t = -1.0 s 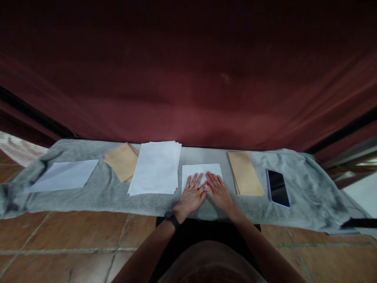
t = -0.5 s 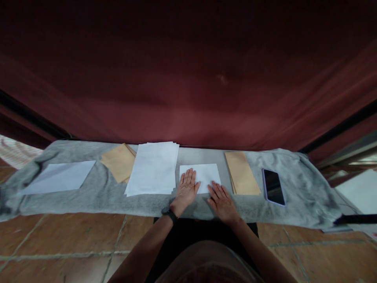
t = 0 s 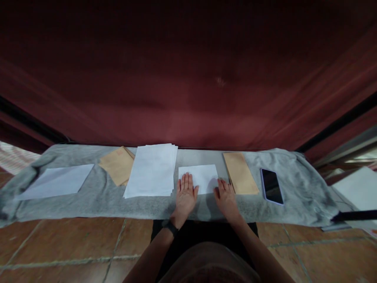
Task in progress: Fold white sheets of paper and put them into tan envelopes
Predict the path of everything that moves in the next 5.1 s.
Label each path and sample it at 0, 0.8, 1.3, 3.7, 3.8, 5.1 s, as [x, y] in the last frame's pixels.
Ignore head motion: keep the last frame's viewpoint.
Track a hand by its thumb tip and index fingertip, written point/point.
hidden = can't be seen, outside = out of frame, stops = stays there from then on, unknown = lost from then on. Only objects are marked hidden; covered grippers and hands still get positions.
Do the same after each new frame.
right hand: [216, 190]/[217, 181] [213, 183]/[213, 180] [208, 191]/[208, 180] [204, 189]/[200, 183] [203, 190]/[199, 183] [206, 185]/[207, 174]

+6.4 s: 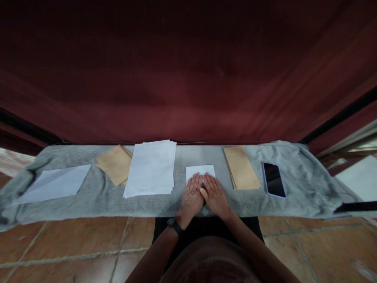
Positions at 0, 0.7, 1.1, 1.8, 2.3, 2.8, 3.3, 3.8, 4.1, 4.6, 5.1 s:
left hand: [199, 191]/[202, 177] [198, 184]/[195, 173] [208, 183]/[205, 171] [197, 182]/[198, 171] [198, 182]/[199, 171] [200, 182]/[194, 170] [194, 182]/[188, 171] [190, 179]/[184, 167] [190, 177]/[182, 166] [196, 177]/[185, 168] [187, 176]/[187, 161]
right hand: [202, 190]/[202, 177] [208, 191]/[212, 178] [211, 191]/[212, 179] [200, 180]/[199, 170] [200, 179]/[201, 169] [205, 180]/[208, 169] [209, 181]/[213, 170] [212, 182]/[214, 171] [207, 187]/[207, 174] [213, 169]/[206, 167] [215, 181]/[218, 172]

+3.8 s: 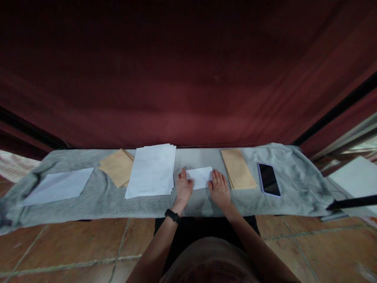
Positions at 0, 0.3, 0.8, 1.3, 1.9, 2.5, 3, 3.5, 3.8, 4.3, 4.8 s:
folded white paper sheet: [199, 178] [199, 177] [205, 171] [200, 177] stops
left hand: [189, 180]/[184, 169] [190, 178]/[182, 168] [195, 178]/[185, 170] [187, 178]/[186, 163] [207, 190]/[209, 178] [194, 184]/[190, 173] [216, 185]/[215, 175] [212, 180]/[211, 170] [202, 180]/[200, 169] [198, 182]/[196, 170] [198, 183]/[190, 172]
right hand: [211, 183]/[213, 173] [206, 188]/[206, 175] [211, 170]/[205, 168] [214, 182]/[216, 174] [205, 182]/[203, 174] [208, 186]/[211, 174] [212, 189]/[211, 175] [212, 187]/[212, 176] [213, 185]/[213, 175] [204, 183]/[205, 172] [210, 184]/[211, 173]

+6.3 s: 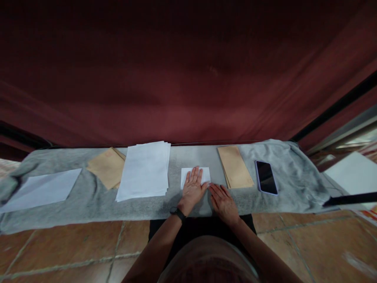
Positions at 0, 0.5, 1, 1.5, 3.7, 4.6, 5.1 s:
folded white paper sheet: [196, 178] [197, 179] [196, 179] [194, 179] [193, 181] [188, 181] [186, 181]
left hand: [206, 183]/[201, 170] [194, 183]/[189, 172] [187, 184]/[184, 172] [187, 184]/[183, 173] [189, 182]/[181, 168] [210, 195]/[207, 180] [210, 198]/[209, 182]
right hand: [212, 198]/[208, 188] [213, 198]/[208, 187] [208, 193]/[205, 182] [197, 183]/[198, 171] [208, 174]/[207, 171] [211, 180]/[210, 172] [211, 182]/[210, 174]

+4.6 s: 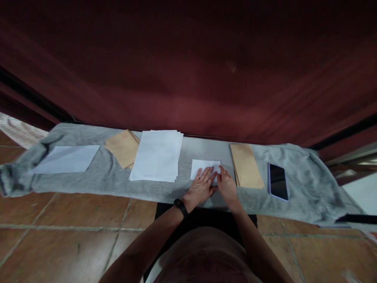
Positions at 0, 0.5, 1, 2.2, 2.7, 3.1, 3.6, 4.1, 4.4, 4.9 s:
tan envelope: [122, 149] [122, 149] [122, 149] [122, 149] [121, 147] [133, 155] [152, 170] [180, 177] [183, 179] [187, 182]
left hand: [217, 189]/[216, 174] [217, 192]/[217, 176] [210, 182]/[206, 168] [192, 178]/[192, 167] [130, 161]/[114, 162] unknown
right hand: [219, 175]/[220, 167] [220, 176]/[220, 169] [220, 176]/[219, 169] [203, 174]/[206, 164] [204, 174]/[207, 164] [204, 175]/[207, 164] [198, 175]/[196, 169] [202, 180]/[199, 178] [204, 180]/[201, 180] [209, 184]/[203, 179]

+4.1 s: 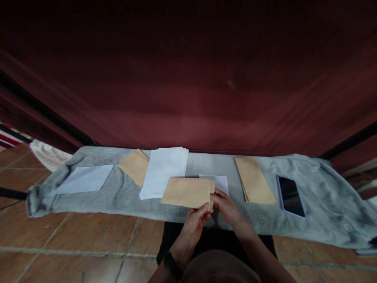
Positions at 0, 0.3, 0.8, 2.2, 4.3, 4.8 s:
tan envelope: [188, 193] [191, 195] [195, 198] [199, 202] [208, 207] [207, 207]
left hand: [209, 205]/[207, 204] [213, 211]/[215, 220] [206, 218]/[206, 186] [208, 217]/[212, 190] [203, 227]/[213, 198] [205, 227]/[215, 200]
right hand: [209, 196]/[206, 194] [211, 195]/[209, 196] [217, 200]/[210, 194] [215, 201]/[211, 200] unknown

